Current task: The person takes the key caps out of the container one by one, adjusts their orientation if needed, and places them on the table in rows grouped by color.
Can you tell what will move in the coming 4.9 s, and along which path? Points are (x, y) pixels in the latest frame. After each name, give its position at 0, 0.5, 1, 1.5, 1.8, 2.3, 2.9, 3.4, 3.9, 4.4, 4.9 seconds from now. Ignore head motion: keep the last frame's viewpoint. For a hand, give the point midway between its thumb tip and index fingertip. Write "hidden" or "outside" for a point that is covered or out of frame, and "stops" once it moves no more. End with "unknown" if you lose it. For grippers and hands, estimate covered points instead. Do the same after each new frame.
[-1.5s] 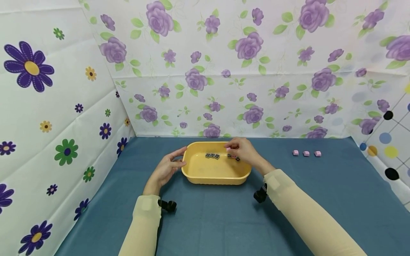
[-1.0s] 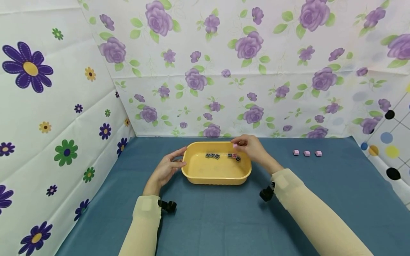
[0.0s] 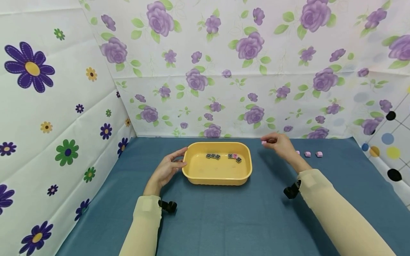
pink key cap: (264, 143) (275, 143) (285, 143) (286, 148) (285, 151) (284, 152) stops
right hand: (258, 141) (269, 141) (278, 141) (279, 146) (279, 148) (277, 149) (277, 151) (277, 151) (277, 151) (271, 142) (257, 140)

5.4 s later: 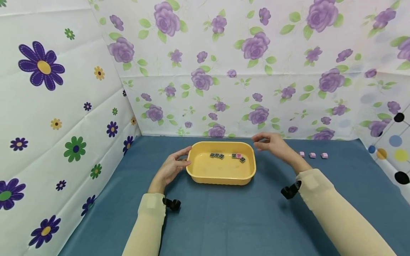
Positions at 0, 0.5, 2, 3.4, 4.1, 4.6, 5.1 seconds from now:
pink key cap: (239, 156) (239, 156) (236, 157) (225, 163) (225, 159) stops
right hand: (249, 141) (237, 141) (227, 149) (220, 162) (219, 160) (221, 154) (222, 155)

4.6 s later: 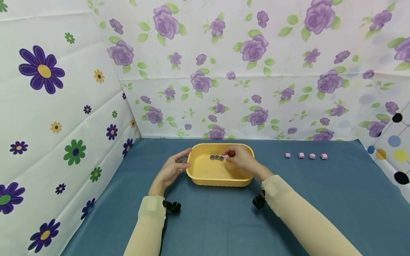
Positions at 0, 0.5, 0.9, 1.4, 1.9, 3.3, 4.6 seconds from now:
pink key cap: (226, 156) (226, 157) (225, 158) (228, 154) (236, 147) (276, 147) (273, 154)
right hand: (221, 156) (222, 157) (221, 157) (223, 154) (231, 147) (270, 146) (268, 153)

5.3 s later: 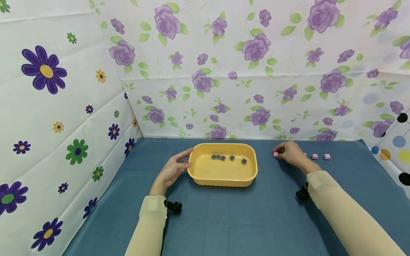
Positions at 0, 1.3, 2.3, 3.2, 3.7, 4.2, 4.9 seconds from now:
right hand: (270, 153) (279, 145) (279, 146) (271, 137) (264, 137) (250, 139) (233, 144)

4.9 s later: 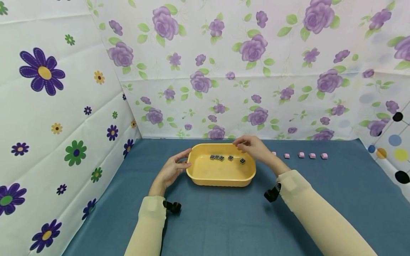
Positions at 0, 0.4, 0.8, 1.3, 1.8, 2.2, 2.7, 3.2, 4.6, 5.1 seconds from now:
right hand: (232, 144) (223, 147) (216, 149) (210, 150) (209, 153) (208, 156) (207, 161) (207, 165) (206, 156) (207, 159)

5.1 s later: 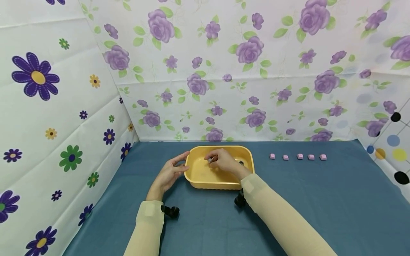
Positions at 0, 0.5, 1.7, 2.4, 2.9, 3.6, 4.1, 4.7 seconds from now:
gray key cap: (209, 160) (210, 160) (210, 158) (211, 152) (222, 145) (251, 144) (268, 150) (273, 159)
right hand: (205, 161) (206, 161) (206, 159) (206, 151) (216, 145) (244, 144) (260, 150) (268, 158)

